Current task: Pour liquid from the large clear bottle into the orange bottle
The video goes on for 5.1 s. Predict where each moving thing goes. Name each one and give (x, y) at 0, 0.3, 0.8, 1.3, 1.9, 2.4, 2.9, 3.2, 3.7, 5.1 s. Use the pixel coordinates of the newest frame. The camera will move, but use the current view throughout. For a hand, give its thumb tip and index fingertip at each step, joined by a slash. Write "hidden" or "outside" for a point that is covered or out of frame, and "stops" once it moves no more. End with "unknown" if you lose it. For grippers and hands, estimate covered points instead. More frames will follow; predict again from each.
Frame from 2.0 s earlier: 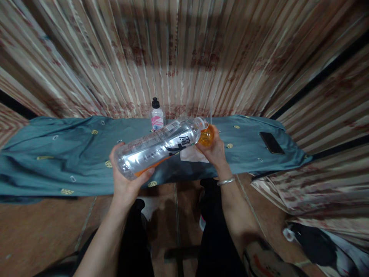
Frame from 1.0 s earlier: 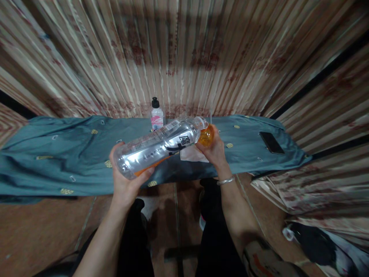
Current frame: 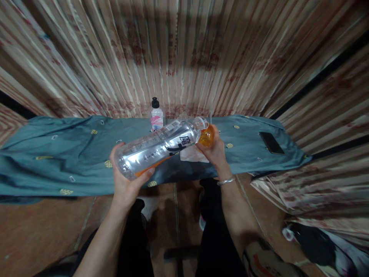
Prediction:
left hand: (155, 169)/(125, 145) (155, 168)/(125, 145) (155, 168)/(124, 144) (154, 169)/(124, 144) (155, 168)/(124, 144) (155, 168)/(123, 140) (154, 168)/(118, 139) (153, 168)/(117, 139) (155, 170)/(120, 141) (155, 168)/(126, 144)

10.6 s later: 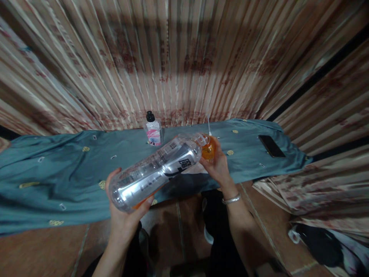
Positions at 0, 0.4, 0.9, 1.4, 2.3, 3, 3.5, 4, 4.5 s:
left hand: (153, 193)/(120, 169) (153, 193)/(120, 170) (151, 194)/(119, 170) (151, 194)/(117, 167) (152, 195)/(112, 165) (152, 197)/(109, 165) (151, 199)/(106, 166) (150, 198)/(103, 166) (151, 198)/(107, 164)

